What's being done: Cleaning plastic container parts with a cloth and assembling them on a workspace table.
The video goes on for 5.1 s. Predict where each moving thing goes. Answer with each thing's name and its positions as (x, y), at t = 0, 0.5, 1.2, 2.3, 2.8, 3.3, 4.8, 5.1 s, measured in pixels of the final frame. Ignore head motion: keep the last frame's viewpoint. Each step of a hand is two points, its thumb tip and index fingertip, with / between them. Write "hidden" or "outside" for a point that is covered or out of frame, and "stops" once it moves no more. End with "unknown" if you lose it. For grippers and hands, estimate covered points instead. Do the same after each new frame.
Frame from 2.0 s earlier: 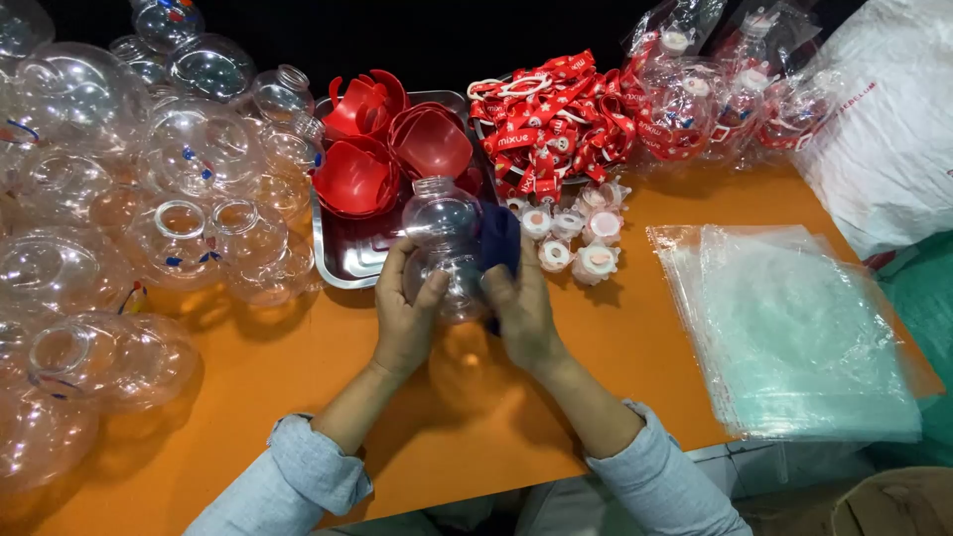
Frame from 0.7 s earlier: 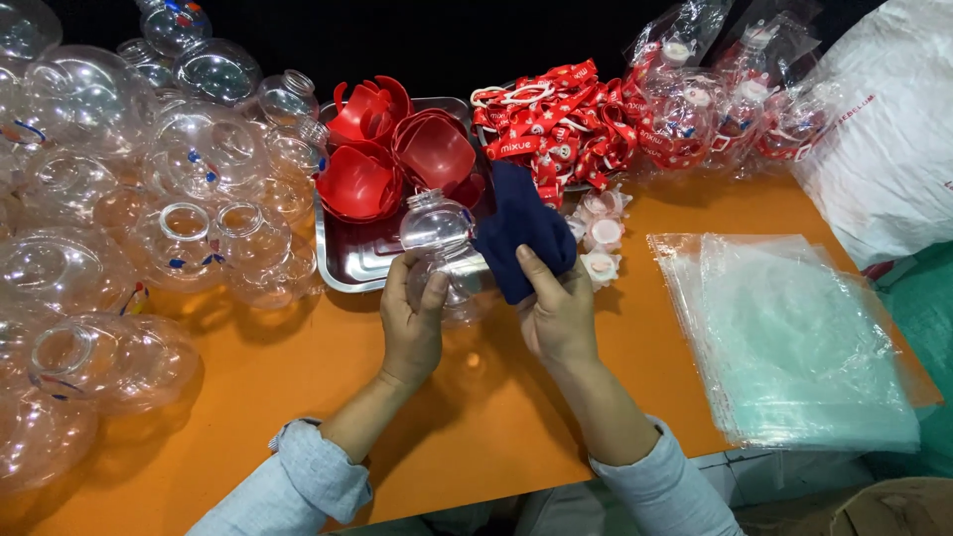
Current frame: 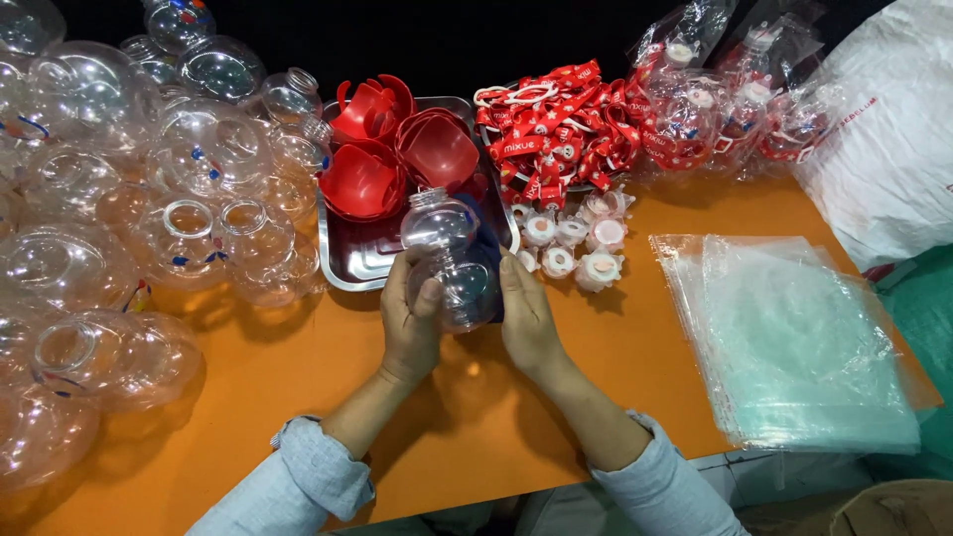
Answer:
clear snowman-shaped plastic bottle: (448, 258) (444, 227) (469, 306) (435, 239) (454, 265) (430, 234) (414, 243) (433, 246)
navy blue cloth: (485, 268) (431, 264) (497, 244) (454, 269) (512, 247) (424, 293) (432, 294) (465, 277)
left hand: (437, 281)/(436, 247) (429, 270)/(436, 243) (431, 265)/(466, 270) (396, 241)/(436, 236) (420, 279)/(452, 246) (412, 252)/(437, 233) (358, 236)/(414, 226) (420, 275)/(440, 243)
right hand: (511, 261)/(478, 238) (442, 347)/(433, 269) (533, 240)/(492, 240) (453, 331)/(464, 255) (523, 287)/(468, 286) (401, 391)/(397, 308) (410, 386)/(425, 298) (484, 335)/(471, 260)

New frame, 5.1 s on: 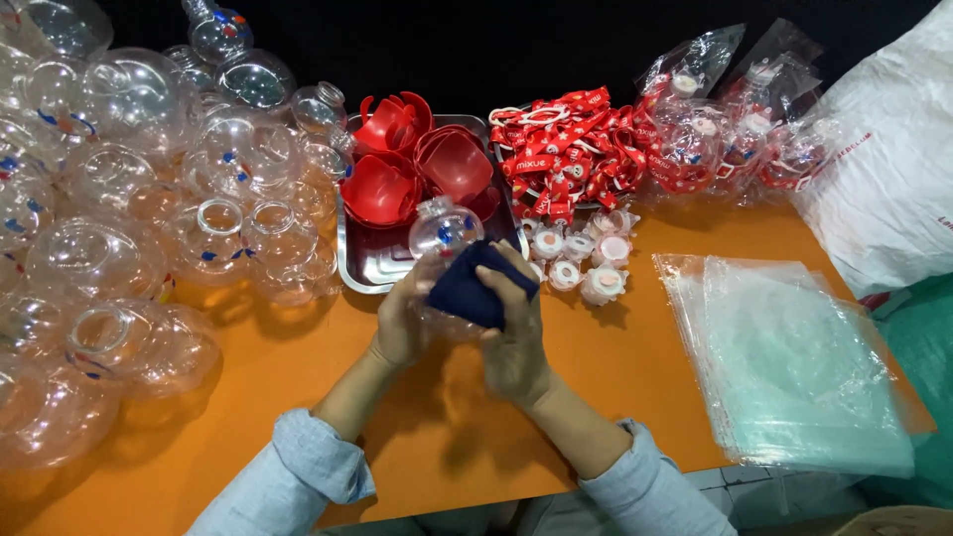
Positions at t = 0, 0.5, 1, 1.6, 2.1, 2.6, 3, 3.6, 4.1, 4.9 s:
clear snowman-shaped plastic bottle: (445, 256) (479, 275) (463, 251) (461, 268) (463, 262) (473, 283) (457, 325) (487, 295) (484, 283) (475, 280)
navy blue cloth: (476, 284) (515, 269) (454, 294) (502, 271) (498, 264) (478, 271) (476, 302) (542, 261) (545, 264) (521, 262)
left hand: (431, 282)/(452, 253) (470, 280)/(469, 262) (430, 265)/(443, 250) (435, 253)/(464, 246) (433, 265)/(452, 263) (436, 264)/(460, 278) (485, 310)/(468, 292) (474, 298)/(477, 268) (480, 296)/(479, 252) (474, 284)/(468, 240)
right hand: (493, 339)/(482, 269) (517, 267)/(486, 259) (449, 367)/(443, 291) (507, 294)/(484, 257) (459, 325)/(494, 260) (463, 347)/(437, 291) (476, 300)/(466, 286) (534, 275)/(522, 296) (547, 280)/(513, 270) (545, 255)/(506, 234)

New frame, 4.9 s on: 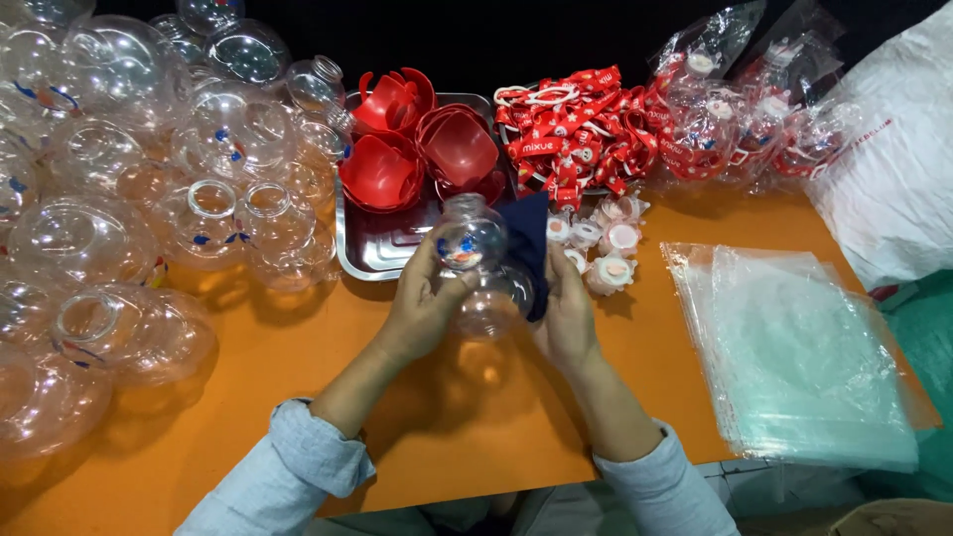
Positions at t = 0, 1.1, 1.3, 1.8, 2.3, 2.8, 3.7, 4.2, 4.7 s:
clear snowman-shaped plastic bottle: (478, 268) (448, 229) (451, 247) (449, 232) (477, 261) (463, 253) (451, 333) (462, 312) (468, 244)
navy blue cloth: (526, 249) (419, 279) (521, 216) (427, 279) (518, 271) (509, 242) (455, 285) (514, 259) (521, 240)
left hand: (477, 272)/(470, 226) (407, 225)/(460, 213) (408, 227)/(462, 221) (422, 237)/(463, 225) (484, 267)/(464, 215) (460, 254)/(435, 209) (493, 329)/(478, 311) (455, 294)/(474, 244) (468, 253)/(446, 187)
right hand: (550, 242)/(510, 219) (418, 357)/(428, 272) (511, 270)/(510, 212) (430, 351)/(420, 275) (542, 245)/(481, 234) (466, 286)/(478, 255) (493, 306)/(460, 290) (571, 226)/(493, 242) (449, 309)/(506, 217)

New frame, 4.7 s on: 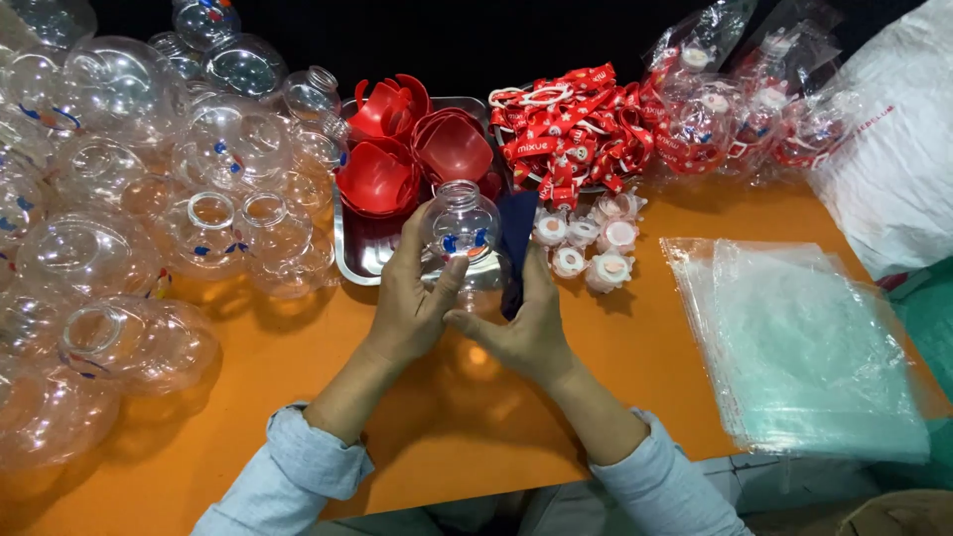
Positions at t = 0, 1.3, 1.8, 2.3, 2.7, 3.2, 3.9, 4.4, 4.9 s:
clear snowman-shaped plastic bottle: (463, 250) (481, 218) (485, 237) (462, 232) (483, 259) (460, 226) (518, 250) (512, 236) (507, 250)
navy blue cloth: (515, 244) (503, 266) (544, 242) (518, 246) (523, 261) (490, 264) (507, 311) (526, 291) (543, 232)
left hand: (461, 258)/(440, 195) (405, 177)/(471, 186) (413, 200)/(442, 192) (392, 181)/(455, 186) (488, 224)/(482, 202) (483, 212)/(451, 193) (482, 220)/(493, 184) (553, 272)/(510, 205) (539, 263)/(506, 188)
right hand: (446, 315)/(500, 222) (452, 348)/(496, 265) (488, 305)/(555, 226) (479, 322)/(526, 238) (551, 253)/(498, 246) (461, 355)/(478, 259) (560, 227)/(497, 218) (590, 228)/(514, 237) (529, 276)/(511, 235)

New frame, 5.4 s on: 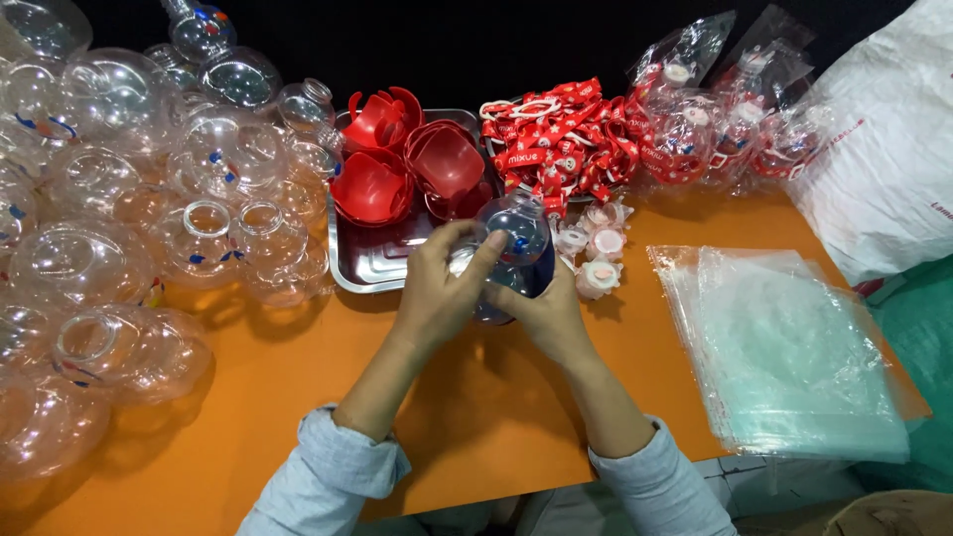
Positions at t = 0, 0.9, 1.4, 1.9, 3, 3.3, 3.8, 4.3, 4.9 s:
clear snowman-shaped plastic bottle: (505, 253) (484, 263) (485, 285) (494, 273) (481, 313) (473, 271) (474, 268) (477, 255) (480, 258)
navy blue cloth: (538, 268) (491, 271) (506, 245) (537, 259) (519, 262) (515, 263) (528, 267) (520, 273) (501, 295)
left hand: (505, 236)/(491, 231) (469, 227)/(465, 288) (495, 259)/(470, 280) (453, 233)/(484, 253) (467, 225)/(504, 311) (422, 215)/(484, 268) (409, 216)/(470, 240) (429, 234)/(449, 238) (428, 234)/(467, 255)
right hand: (477, 282)/(503, 250) (469, 332)/(468, 266) (497, 278)/(488, 259) (504, 278)/(509, 226) (517, 294)/(504, 251) (499, 322)/(520, 227) (479, 299)/(481, 269) (502, 272)/(507, 263) (494, 311)/(495, 278)

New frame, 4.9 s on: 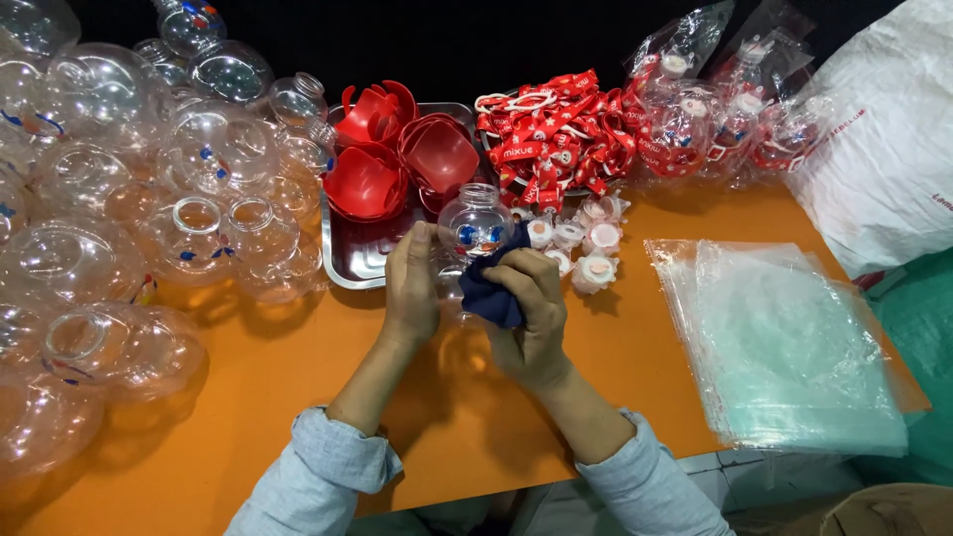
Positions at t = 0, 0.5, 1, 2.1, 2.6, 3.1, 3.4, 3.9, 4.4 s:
clear snowman-shaped plastic bottle: (471, 250) (472, 252) (468, 244) (490, 282) (481, 264) (460, 238) (441, 226) (433, 222) (464, 252)
navy blue cloth: (490, 287) (507, 272) (481, 277) (538, 262) (520, 265) (468, 271) (431, 280) (426, 281) (503, 245)
left hand: (416, 226)/(458, 247) (421, 233)/(451, 250) (412, 231)/(450, 246) (468, 260)/(484, 221) (482, 266)/(467, 231) (450, 251)/(455, 240) (434, 261)/(447, 246) (400, 249)/(444, 225) (471, 284)/(460, 226)
right hand: (483, 303)/(485, 271) (492, 303)/(507, 265) (490, 289)/(489, 268) (510, 254)/(494, 258) (508, 255)/(500, 279) (477, 288)/(504, 232) (438, 326)/(414, 281) (438, 321)/(451, 265) (491, 291)/(494, 251)

